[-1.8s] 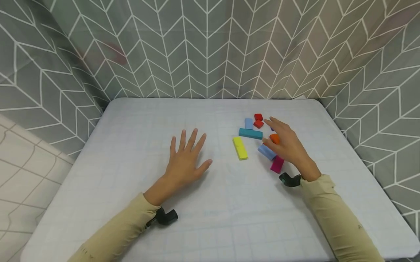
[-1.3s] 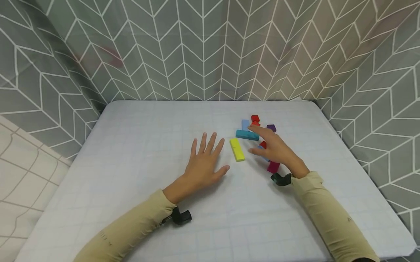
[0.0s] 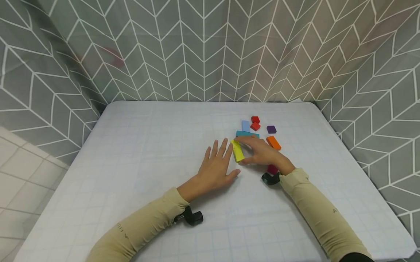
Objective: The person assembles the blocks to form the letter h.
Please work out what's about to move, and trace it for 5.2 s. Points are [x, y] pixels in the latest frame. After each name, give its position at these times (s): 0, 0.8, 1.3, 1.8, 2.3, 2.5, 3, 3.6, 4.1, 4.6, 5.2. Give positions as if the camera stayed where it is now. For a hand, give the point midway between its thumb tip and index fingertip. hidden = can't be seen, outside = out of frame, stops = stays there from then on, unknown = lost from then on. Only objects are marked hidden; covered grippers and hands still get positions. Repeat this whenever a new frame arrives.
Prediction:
long yellow block: [238, 150] [237, 149] [233, 152] [228, 158] [221, 163] [219, 166] [215, 172] stops
right hand: [237, 153] [236, 152] [232, 155] [226, 161] [220, 167] [218, 170] [214, 175] [213, 176] [225, 168] [241, 147] [250, 138]

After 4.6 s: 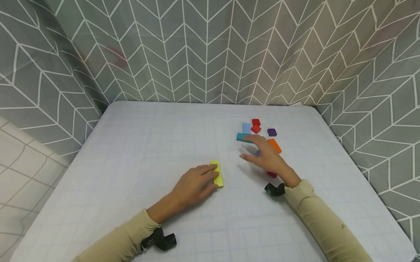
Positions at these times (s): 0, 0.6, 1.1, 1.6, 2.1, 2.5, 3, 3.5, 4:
long teal block: [243, 137] [247, 138] [244, 145] [242, 146] [243, 147] [244, 147] [244, 145] [243, 143] [238, 141]
right hand: [242, 149] [251, 140] [244, 147] [241, 146] [242, 148] [242, 148] [243, 146] [242, 143] [237, 141]

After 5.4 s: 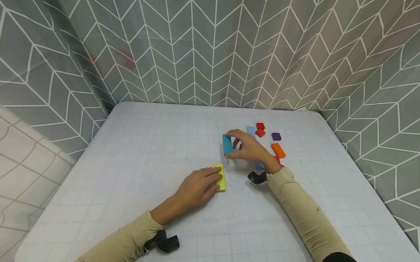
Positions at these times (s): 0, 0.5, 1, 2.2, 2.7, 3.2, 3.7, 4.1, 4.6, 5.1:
long teal block: [228, 145] [221, 150] [217, 152] stops
right hand: [224, 146] [217, 150] [214, 152] [215, 154] [216, 154] [225, 148] [238, 141] [249, 134] stops

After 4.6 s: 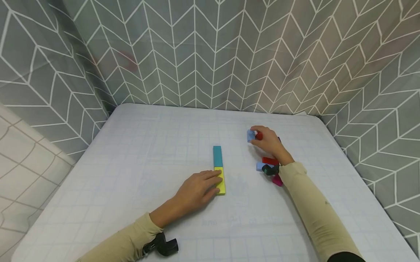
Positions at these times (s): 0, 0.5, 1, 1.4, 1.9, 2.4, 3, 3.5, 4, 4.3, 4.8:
light blue block: [251, 136] [251, 135] [251, 136] [251, 136] [248, 135] [245, 133] [242, 131] [237, 131] [231, 132] [227, 133] [221, 136]
right hand: [251, 135] [250, 135] [250, 137] [251, 136] [249, 135] [245, 133] [241, 131] [235, 131] [229, 132] [225, 133] [220, 136]

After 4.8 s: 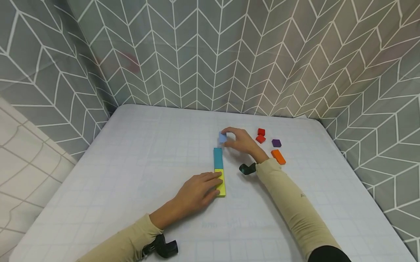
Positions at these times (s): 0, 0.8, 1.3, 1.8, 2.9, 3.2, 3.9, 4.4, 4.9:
right hand: [221, 138] [216, 141] [215, 142] [216, 141] [224, 141] [229, 143] [244, 146] [257, 156] [261, 169]

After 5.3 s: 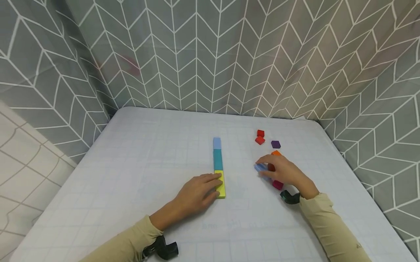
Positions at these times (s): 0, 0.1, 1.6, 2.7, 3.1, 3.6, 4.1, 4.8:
light blue block: [262, 170] [262, 171] [255, 154] [238, 137] [233, 135] [226, 132] [222, 130] [217, 128]
right hand: [258, 172] [259, 173] [254, 156] [237, 139] [231, 136] [223, 133] [220, 130] [215, 129]

